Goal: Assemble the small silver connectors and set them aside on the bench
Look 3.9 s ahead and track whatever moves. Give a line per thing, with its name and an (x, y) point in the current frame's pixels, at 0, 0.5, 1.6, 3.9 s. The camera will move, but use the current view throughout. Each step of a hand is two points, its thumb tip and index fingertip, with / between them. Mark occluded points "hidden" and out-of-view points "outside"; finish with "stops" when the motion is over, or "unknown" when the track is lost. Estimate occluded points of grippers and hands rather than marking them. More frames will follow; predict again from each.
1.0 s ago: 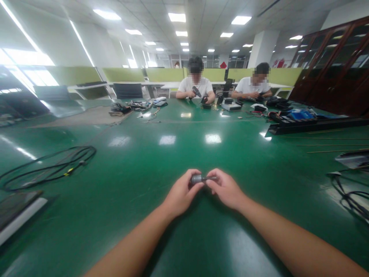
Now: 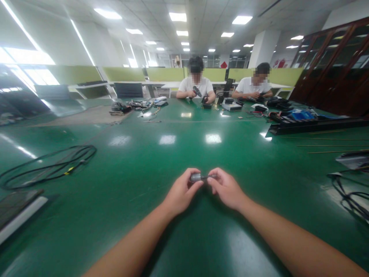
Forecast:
small silver connector: (197, 177) (196, 177) (195, 176) outside
left hand: (201, 181)/(201, 174) (201, 180)/(200, 174) (200, 179)/(199, 173) (132, 243)/(143, 229)

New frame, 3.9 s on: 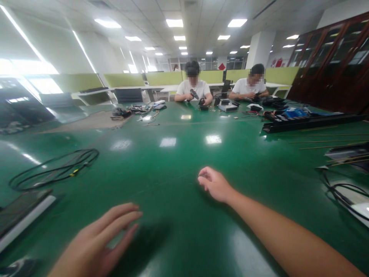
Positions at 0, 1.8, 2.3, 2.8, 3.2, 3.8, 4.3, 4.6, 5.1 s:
right hand: (199, 179)/(199, 178) (196, 191)/(196, 192) (196, 190)/(196, 192) (196, 191)/(196, 192) (201, 184)/(196, 176) (200, 192)/(194, 184) (200, 192)/(194, 184) (200, 192)/(194, 184) (200, 192)/(197, 183)

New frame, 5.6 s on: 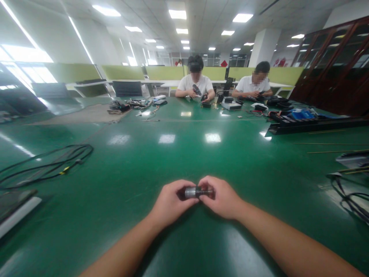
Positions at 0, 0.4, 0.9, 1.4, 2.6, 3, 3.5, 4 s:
small silver connector: (193, 192) (192, 193) (192, 193) (192, 193) (191, 191) (191, 191) (189, 189) (186, 186)
left hand: (198, 200)/(197, 189) (197, 199)/(196, 189) (197, 199)/(196, 190) (197, 199)/(196, 189) (195, 197)/(194, 187) (196, 197)/(194, 187) (194, 194)/(192, 184) (193, 191)/(189, 181)
right hand: (203, 197)/(199, 190) (202, 196)/(198, 192) (201, 198)/(198, 192) (201, 196)/(198, 193) (203, 195)/(199, 193) (202, 196)/(200, 193) (202, 192)/(201, 191) (202, 188)/(203, 187)

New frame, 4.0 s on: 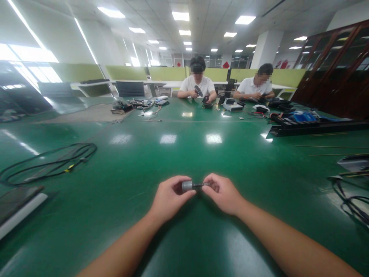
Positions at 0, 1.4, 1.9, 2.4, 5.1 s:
small silver connector: (189, 185) (124, 191) (73, 231) outside hidden
left hand: (194, 191)/(191, 181) (140, 194)/(135, 185) unknown
right hand: (204, 188)/(204, 187) (208, 177)/(209, 189) (204, 181)/(207, 193) (202, 186)/(203, 191) (202, 191)/(205, 194)

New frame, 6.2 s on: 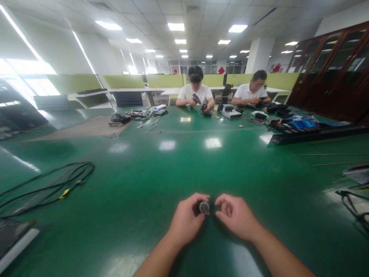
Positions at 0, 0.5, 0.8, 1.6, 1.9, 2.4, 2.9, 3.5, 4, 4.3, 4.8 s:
left hand: (205, 212)/(209, 204) (214, 213)/(212, 203) (212, 211)/(213, 199) (212, 211)/(212, 201) (213, 212)/(212, 201) (213, 212)/(212, 201) (213, 212)/(212, 201) stops
right hand: (219, 214)/(215, 208) (218, 214)/(215, 209) (217, 213)/(215, 205) (217, 209)/(212, 203) (216, 209)/(213, 206) (217, 210)/(214, 207) (216, 210)/(214, 207) (216, 209)/(214, 207) (216, 209)/(214, 206) stops

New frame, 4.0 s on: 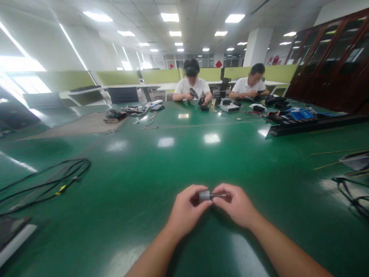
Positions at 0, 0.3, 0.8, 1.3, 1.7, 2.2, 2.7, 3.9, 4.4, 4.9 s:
right hand: (214, 199)/(213, 197) (214, 199)/(213, 197) (214, 197)/(214, 196) (215, 195)/(215, 195) (217, 195)/(217, 194) (218, 194)/(218, 194) (219, 193)/(220, 192) (216, 189)/(221, 204) (213, 193)/(220, 205) (210, 207)/(212, 207)

